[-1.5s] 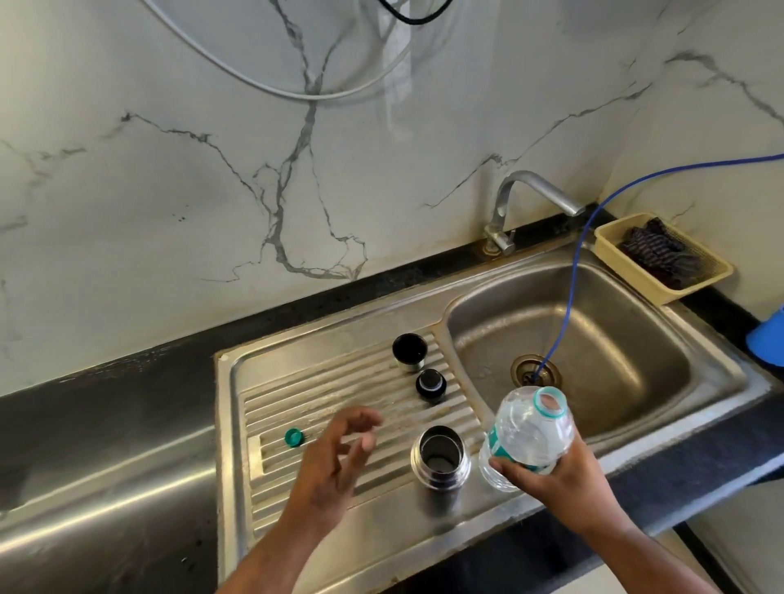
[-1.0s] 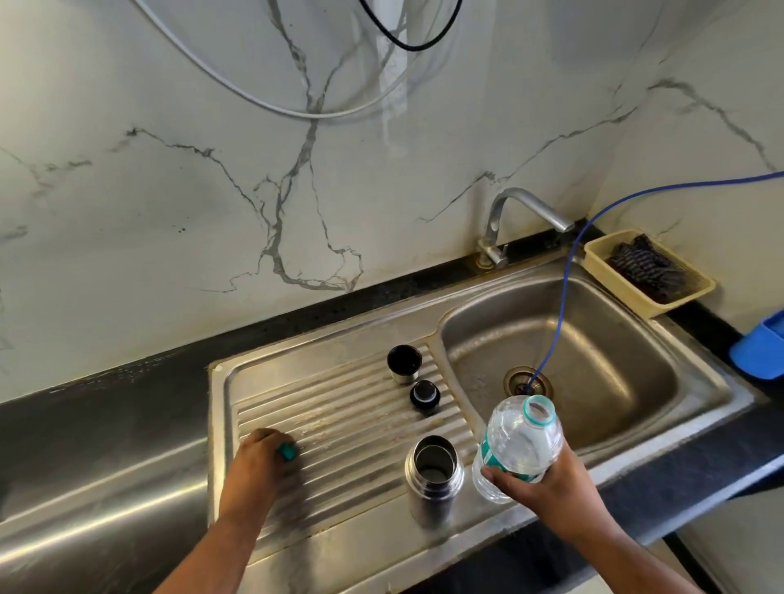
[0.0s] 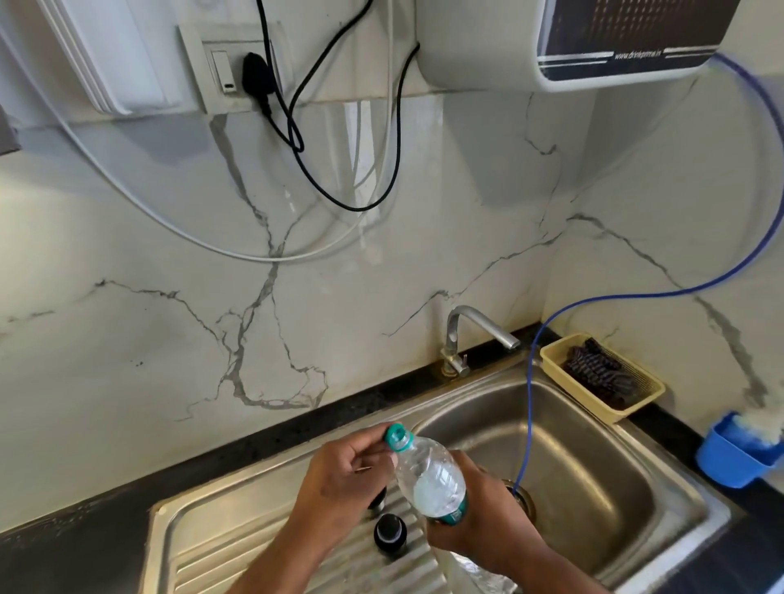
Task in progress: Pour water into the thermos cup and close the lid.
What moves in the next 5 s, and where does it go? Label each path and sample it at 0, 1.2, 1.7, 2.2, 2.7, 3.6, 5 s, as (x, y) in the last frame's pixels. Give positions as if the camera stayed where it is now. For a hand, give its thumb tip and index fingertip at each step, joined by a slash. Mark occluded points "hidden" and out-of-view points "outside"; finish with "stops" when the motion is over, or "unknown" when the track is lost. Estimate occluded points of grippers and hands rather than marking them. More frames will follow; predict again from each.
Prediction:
clear plastic water bottle: (442, 502) (429, 492) (433, 502) (421, 498) (336, 469) (252, 453) (242, 461)
green bottle cap: (397, 436) (378, 426) (369, 425) (362, 419) (304, 394) (223, 405) (215, 407)
black thermos stopper: (390, 533) (390, 533) (390, 533) (390, 533) (390, 533) (390, 533) (434, 526)
left hand: (393, 459)/(397, 430) (401, 424)/(394, 416) (380, 435)/(372, 395) (360, 424)/(364, 392) (336, 401)/(341, 370) (246, 400)/(242, 398) outside
right hand: (428, 530)/(428, 462) (411, 521)/(420, 455) (411, 529)/(408, 469) (400, 528)/(390, 468) (318, 493)/(321, 433) (388, 565)/(395, 495) (422, 564)/(420, 502)

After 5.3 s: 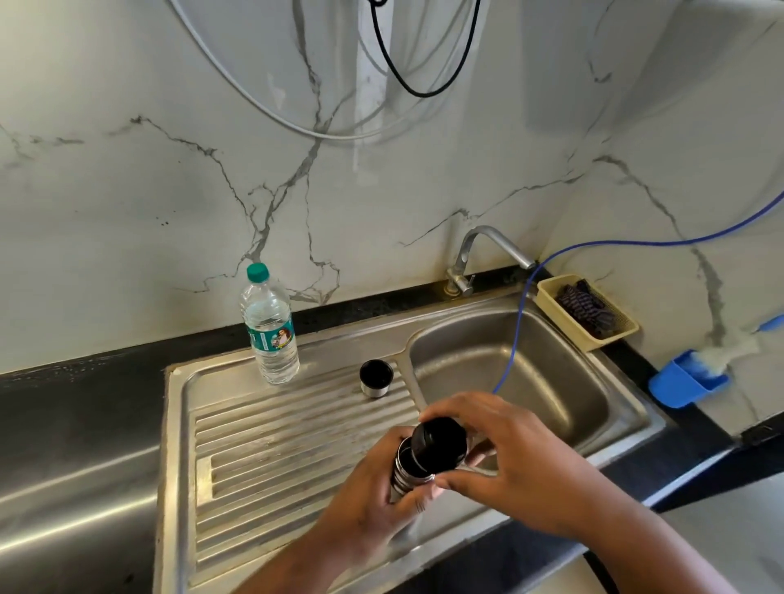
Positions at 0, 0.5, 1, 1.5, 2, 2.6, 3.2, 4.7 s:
steel thermos body: (410, 474) (403, 483) (401, 489) (401, 496) (405, 490) (406, 491) (405, 487) hidden
black thermos stopper: (439, 443) (416, 451) (415, 456) (410, 462) (409, 460) (412, 461) (408, 465) (403, 456)
left hand: (444, 477)/(432, 446) (439, 480)/(435, 432) (439, 483)/(430, 449) (428, 490)/(433, 463) (427, 475)/(428, 457) (444, 501)/(431, 450) (441, 499)/(433, 449) (430, 457)/(438, 456)
right hand: (437, 478)/(424, 416) (407, 477)/(395, 412) (398, 483)/(399, 425) (381, 481)/(420, 434) (391, 481)/(402, 442) (398, 480)/(397, 440) (416, 475)/(376, 436) (383, 450)/(408, 456)

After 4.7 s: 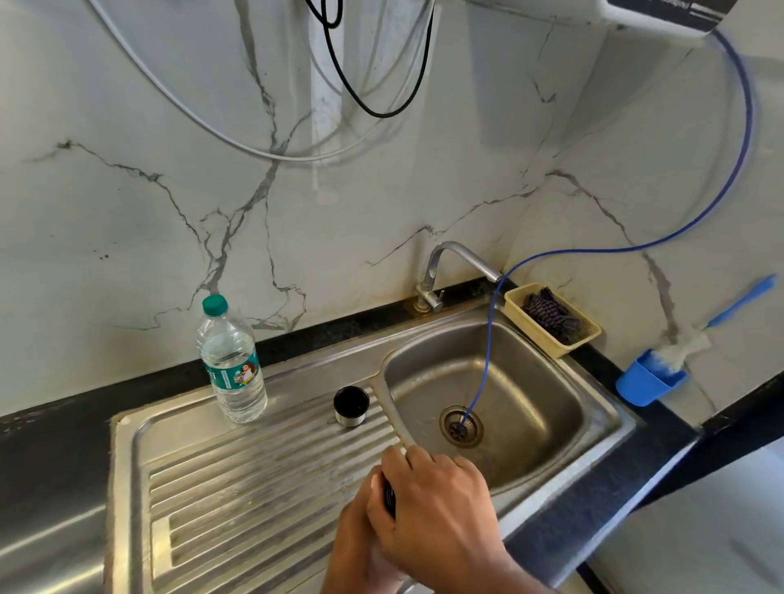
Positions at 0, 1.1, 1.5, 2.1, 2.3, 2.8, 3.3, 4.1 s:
steel thermos body: hidden (397, 530) (402, 529) (396, 566) (393, 567) stops
black thermos stopper: (388, 495) (401, 496) (404, 492) hidden hidden hidden hidden hidden
steel thermos cup lid: (350, 407) (361, 388) (428, 401) (411, 500) (402, 506) (397, 518) stops
left hand: (416, 490)/(424, 488) (432, 536)/(406, 481) (445, 550)/(404, 463) (439, 546)/(421, 494) (437, 543)/(421, 486) (433, 547)/(413, 499) (437, 548)/(412, 482) (434, 546)/(414, 483)
right hand: (366, 490)/(393, 494) (343, 394)/(358, 372) (425, 379)/(418, 379) (416, 522)/(370, 464) (402, 525)/(369, 467) (401, 524)/(366, 484) (409, 529)/(368, 490) (405, 533)/(363, 482)

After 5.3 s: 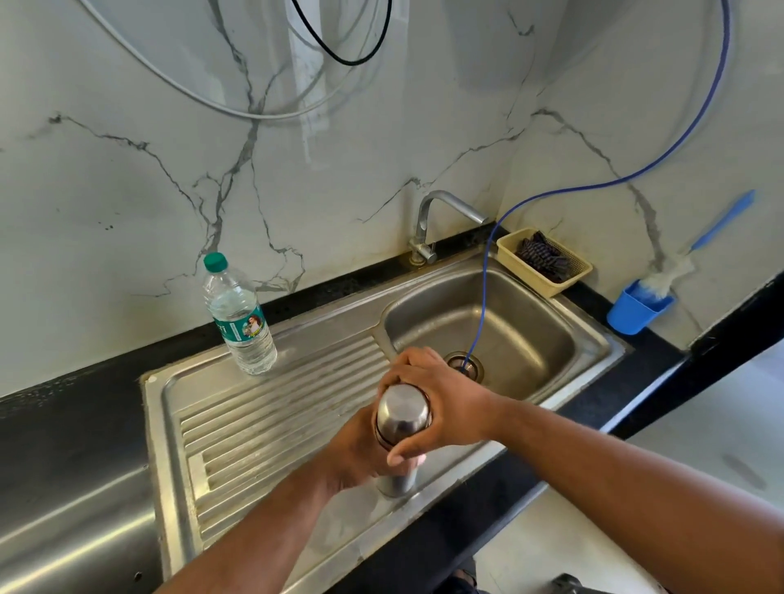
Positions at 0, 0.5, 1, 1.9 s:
steel thermos body: (397, 473) (408, 423) (430, 388) (331, 294)
steel thermos cup lid: (402, 413) (393, 354) (421, 332) (322, 255)
right hand: (388, 454)/(377, 393) (366, 378)/(377, 344) (410, 363)/(396, 296) (320, 302)/(325, 270)

